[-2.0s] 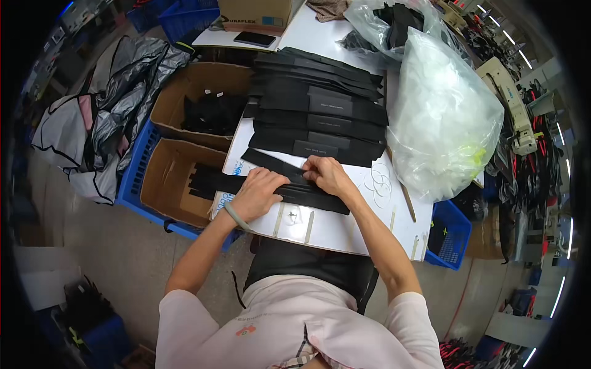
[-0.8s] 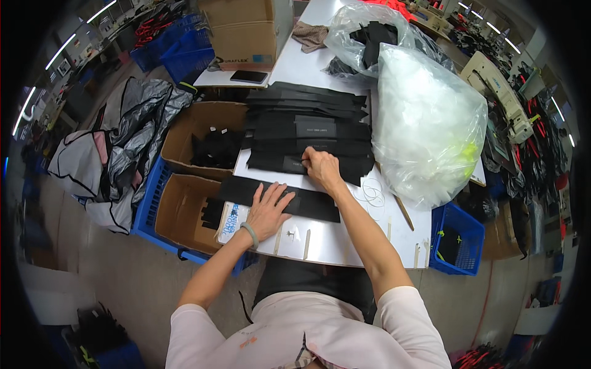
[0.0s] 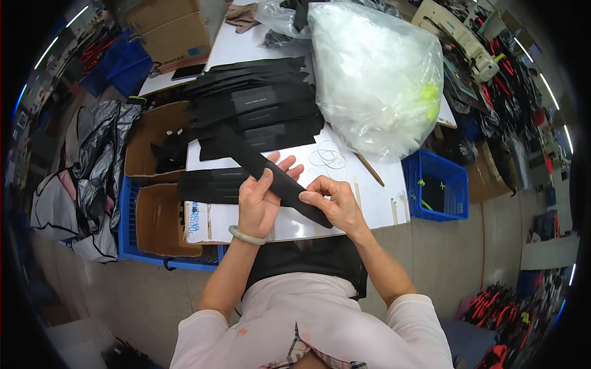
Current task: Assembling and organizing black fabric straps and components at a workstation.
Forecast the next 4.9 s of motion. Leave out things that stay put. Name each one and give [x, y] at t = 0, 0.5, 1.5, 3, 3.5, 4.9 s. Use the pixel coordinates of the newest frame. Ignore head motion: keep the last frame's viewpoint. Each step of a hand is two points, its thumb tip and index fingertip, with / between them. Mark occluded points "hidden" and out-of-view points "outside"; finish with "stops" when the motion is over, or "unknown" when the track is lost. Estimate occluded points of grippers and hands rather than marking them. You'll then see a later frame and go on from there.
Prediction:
black fabric strap: [272, 177] [295, 169] [302, 178] [278, 179] [273, 177] [297, 178]
left hand: [266, 166]/[280, 158] [289, 151]/[301, 164] [314, 154]/[308, 176] [264, 145]/[281, 165] [247, 143]/[266, 161] [296, 211]/[281, 183]
right hand: [301, 196]/[309, 198] [321, 196]/[326, 191] [369, 141]/[365, 136] [315, 210]/[332, 211] [324, 213]/[328, 200] [338, 210]/[342, 205]

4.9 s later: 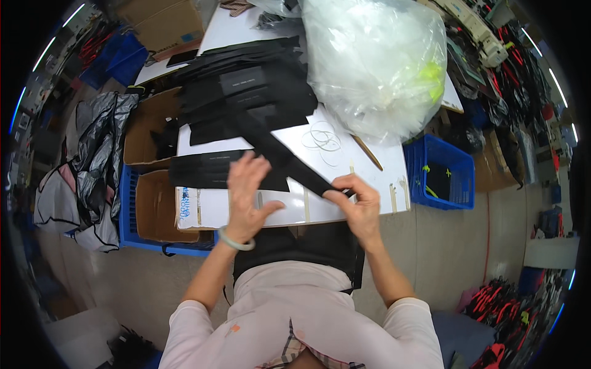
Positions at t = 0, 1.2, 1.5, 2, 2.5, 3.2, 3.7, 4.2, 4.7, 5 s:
black fabric strap: [284, 161] [329, 208] [327, 207] [325, 208] [327, 208] [330, 208] [329, 210] [331, 207] [228, 171] [232, 170]
left hand: [282, 195]/[267, 166] [330, 227]/[347, 208] [336, 225]/[347, 209] [336, 225]/[347, 209] [334, 225]/[345, 208] [344, 224]/[352, 205] [344, 230]/[354, 210] [349, 226]/[356, 206] [234, 184]/[241, 167] [249, 185]/[248, 168]
right hand: [328, 194]/[333, 189] [358, 221]/[358, 208] [359, 220]/[360, 209] [361, 220]/[360, 210] [359, 219]/[359, 210] [296, 211]/[294, 203] [286, 212]/[292, 207] [290, 209]/[294, 204] [303, 139]/[301, 133] [265, 131]/[257, 121]

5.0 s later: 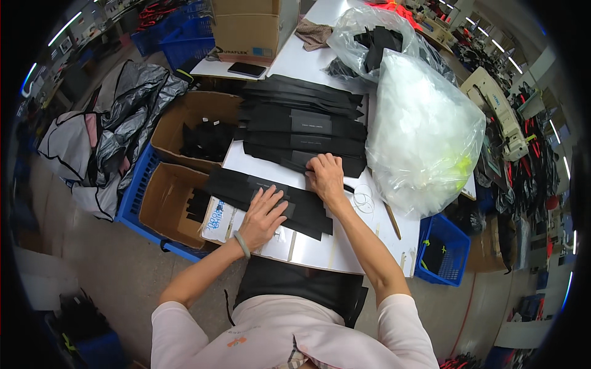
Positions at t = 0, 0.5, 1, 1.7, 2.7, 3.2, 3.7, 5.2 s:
black fabric strap: [303, 166] [313, 206] [329, 215] [343, 210] [322, 212] [320, 217] [323, 214] [315, 221]
translucent white plastic insert: hidden hidden hidden hidden [346, 216] [345, 223] [345, 223] [338, 250]
left hand: [284, 219]/[289, 204] [330, 211]/[341, 200] [337, 200]/[343, 217] [360, 203]/[352, 215] [353, 221]/[352, 208] [347, 231]/[351, 214] [349, 227]/[351, 217] [301, 173]/[312, 197]
right hand: [311, 174]/[309, 164] [343, 236]/[351, 230] [343, 246]/[346, 245] [346, 240]/[351, 238] [351, 228]/[356, 220] [346, 242]/[353, 232] [342, 239]/[351, 234] [342, 259]/[350, 258]

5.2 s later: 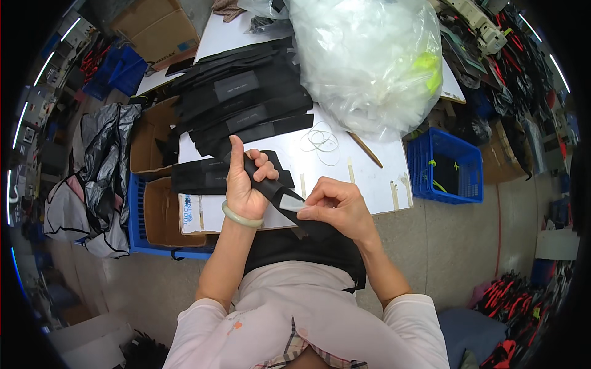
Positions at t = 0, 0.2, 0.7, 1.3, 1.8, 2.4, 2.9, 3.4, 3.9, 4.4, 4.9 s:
black fabric strap: [261, 181] [263, 181] [262, 176] [259, 173] [256, 173] [245, 180] [260, 161] [327, 207] stops
left hand: [228, 139]/[249, 158] [233, 141]/[254, 161] [227, 139]/[252, 157] [237, 137]/[258, 156] [232, 136]/[253, 155] [302, 209]/[300, 206] [292, 157]/[320, 160] [324, 236]/[339, 209] [335, 229]/[347, 205] stops
right hand: [301, 212]/[311, 208] [297, 208]/[313, 205] [299, 210]/[316, 204] [286, 194]/[289, 188] [281, 214]/[285, 190] [299, 219]/[317, 224] [319, 195]/[324, 190] [357, 220]/[358, 206] [359, 219]/[361, 206] stops

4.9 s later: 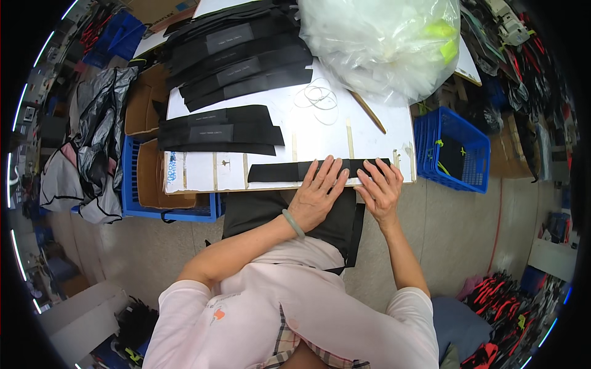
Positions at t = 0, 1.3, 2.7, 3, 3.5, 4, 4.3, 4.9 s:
black fabric strap: [319, 171] [323, 172] [219, 134] [208, 132] stops
black fabric strap: [243, 88] [243, 88] [238, 89] [218, 90] [228, 116] [265, 127] [268, 110] [258, 116]
left hand: [331, 195]/[346, 172] [348, 196]/[355, 174] [234, 150]/[233, 135] [220, 109]/[229, 100] [251, 113]/[265, 102] [268, 96]/[280, 113] [262, 84]/[287, 90] [276, 93]/[278, 119]
right hand: [357, 187]/[361, 174] [283, 176]/[285, 169] [263, 93]/[261, 83] [259, 95]/[257, 91] [281, 136]/[294, 134] [295, 157]/[302, 150] [299, 156]/[320, 134] [379, 83]/[380, 82]

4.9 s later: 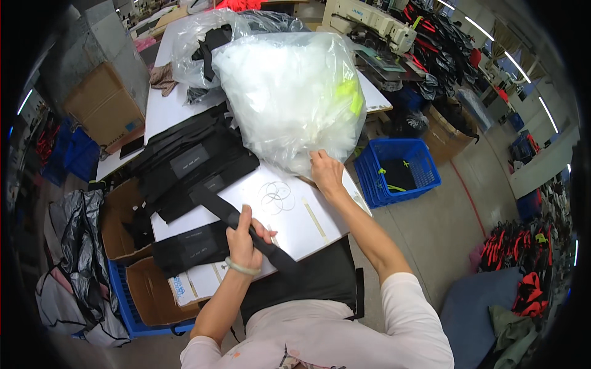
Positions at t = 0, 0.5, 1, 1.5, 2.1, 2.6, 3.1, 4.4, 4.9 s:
black fabric strap: [244, 228] [241, 232] [264, 205] [262, 203] [260, 214] [271, 220] [275, 222] [281, 226] [297, 240]
translucent white plastic insert: hidden hidden [288, 195] [273, 189] [288, 209] [290, 217] [304, 235] [317, 248] [330, 275]
left hand: [244, 205]/[253, 223] [243, 213]/[246, 222] [278, 195]/[279, 195] [267, 190]/[268, 191] [275, 200]/[273, 203] [295, 216]/[294, 215] [295, 217]/[291, 218] [264, 198]/[280, 214] [279, 201]/[299, 224]
right hand: [312, 160]/[312, 158] [302, 167]/[301, 164] [277, 175]/[277, 170] [266, 174]/[268, 169] [289, 198]/[289, 194] [299, 227]/[299, 219] [324, 204]/[327, 196] [317, 251]/[328, 250] [329, 284]/[342, 283]

